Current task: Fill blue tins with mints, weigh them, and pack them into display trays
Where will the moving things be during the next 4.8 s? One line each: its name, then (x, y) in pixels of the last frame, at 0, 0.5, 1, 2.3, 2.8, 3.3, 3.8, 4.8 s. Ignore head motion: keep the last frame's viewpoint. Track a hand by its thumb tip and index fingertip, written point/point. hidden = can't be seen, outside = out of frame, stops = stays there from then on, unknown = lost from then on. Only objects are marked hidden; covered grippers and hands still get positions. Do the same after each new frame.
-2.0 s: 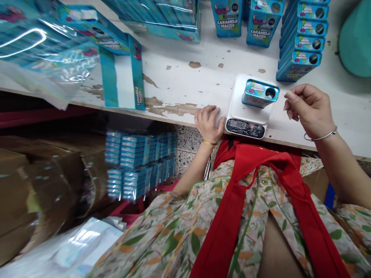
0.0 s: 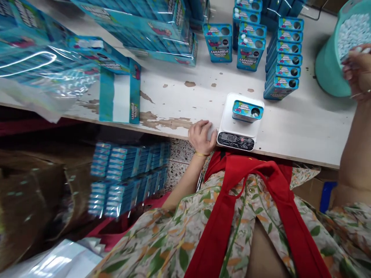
blue mint tin: (248, 111) (248, 111) (248, 111) (248, 111) (248, 111) (288, 114) (280, 97) (280, 97)
blue mint tin: (250, 53) (250, 53) (250, 53) (250, 53) (250, 53) (250, 53) (252, 54) (245, 111)
handful of white mints: hidden (264, 108) (278, 106) (254, 108) (282, 138) hidden hidden hidden
left hand: (215, 131)/(211, 124) (215, 131)/(212, 125) (215, 130)/(212, 124) (215, 131)/(212, 125) (237, 131)/(237, 93) (284, 120)/(290, 108) (263, 59)/(260, 51) (209, 106)/(206, 96)

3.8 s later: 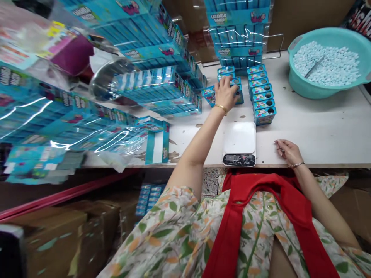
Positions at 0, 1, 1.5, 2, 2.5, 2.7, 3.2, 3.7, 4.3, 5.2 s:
blue mint tin: (234, 93) (236, 132) (236, 132) (236, 132) (236, 132) (236, 132) (236, 132) (236, 132) (262, 128) (267, 122)
blue mint tin: (230, 87) (230, 87) (230, 87) (230, 87) (230, 87) (230, 87) (230, 87) (230, 87) (230, 87) (235, 96)
left hand: (243, 93)/(239, 89) (210, 136)/(208, 130) (215, 149)/(213, 144) (214, 150)/(212, 144) (214, 150)/(212, 144) (214, 150)/(212, 145) (212, 148)/(210, 137) (240, 148)/(234, 129) (262, 135)/(261, 122) (236, 100)/(235, 100)
right hand: (276, 141)/(276, 143) (268, 150)/(271, 149) (244, 130)/(247, 130) (239, 128)/(239, 129) (235, 123)/(239, 122) (251, 118)/(259, 125) (270, 140)/(274, 149) (271, 143)/(275, 150) stops

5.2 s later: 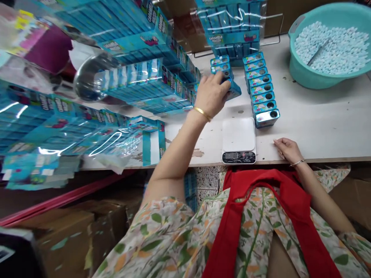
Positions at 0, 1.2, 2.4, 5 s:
blue mint tin: (231, 88) (233, 128) (233, 128) (231, 96)
left hand: (233, 93)/(232, 93) (213, 146)/(211, 142) (212, 147)/(211, 144) (233, 100)/(231, 89)
right hand: (273, 139)/(277, 145) (260, 138)/(263, 138) (336, 50)/(343, 49) (324, 65)/(329, 69)

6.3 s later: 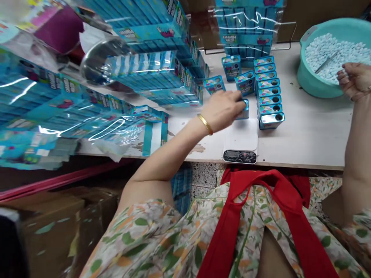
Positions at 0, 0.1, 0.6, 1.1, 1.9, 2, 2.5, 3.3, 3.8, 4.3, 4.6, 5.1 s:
blue mint tin: (242, 109) (244, 124) (240, 125) (240, 125) (240, 125) (240, 125) (240, 125) (240, 125) (240, 125) (245, 125) (245, 90) (244, 90)
handful of white mints: (344, 76) (329, 82) (266, 126) (255, 117) (242, 117) (248, 115) (274, 141) (274, 153) stops
left hand: (243, 111)/(240, 111) (245, 124)/(245, 122) (210, 133)/(208, 128) (209, 144)/(207, 137) (209, 144)/(208, 139) (210, 144)/(209, 140) (209, 144)/(208, 140) (238, 140)/(232, 119) (242, 132)/(240, 109) (250, 129)/(249, 112) (246, 97)/(248, 86) (231, 68)/(231, 58)
right hand: (340, 67)/(346, 70) (324, 78)/(330, 77) (258, 130)/(260, 126) (251, 122)/(248, 123) (240, 120)/(240, 118) (243, 119)/(244, 114) (268, 141)/(267, 135) (269, 149)/(270, 145) (270, 149)/(270, 146) (271, 148)/(270, 146) stops

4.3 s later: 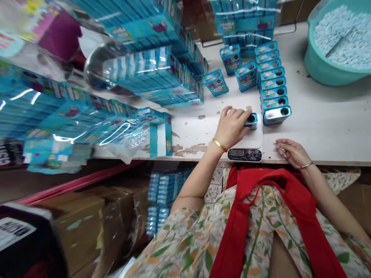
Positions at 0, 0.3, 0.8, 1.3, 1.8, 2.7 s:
blue mint tin: (249, 120) (247, 82) stops
blue mint tin: (231, 59) (231, 59) (234, 56) (239, 114) (246, 123) (246, 123)
handful of white mints: (282, 150) (283, 150) (283, 149) (284, 150) (278, 155) (253, 117)
left hand: (254, 125)/(253, 107) (249, 90)/(250, 78) (231, 59)/(231, 48) (234, 117)/(233, 108) (219, 130)/(217, 120) (218, 142)/(217, 137)
right hand: (278, 144)/(277, 141) (279, 143)/(277, 141) (280, 143)/(278, 141) (281, 144)/(280, 143) (271, 156)/(274, 151) (249, 121)/(246, 121)

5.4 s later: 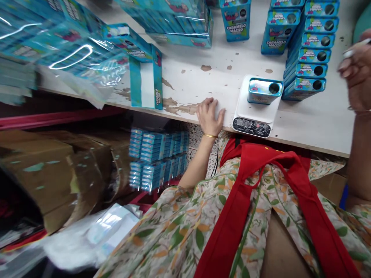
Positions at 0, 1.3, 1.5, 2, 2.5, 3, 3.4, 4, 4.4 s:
handful of white mints: hidden (275, 115) (272, 114) (273, 118) (284, 119) (284, 136) (284, 134) (284, 130) (298, 130)
left hand: (224, 109)/(219, 101) (260, 103)/(268, 100) (255, 105)/(262, 101) (253, 108)/(260, 104) (261, 101)/(259, 84) (280, 140)/(284, 134) (288, 144)/(286, 144) (281, 94)/(280, 94) (244, 75)/(240, 77)

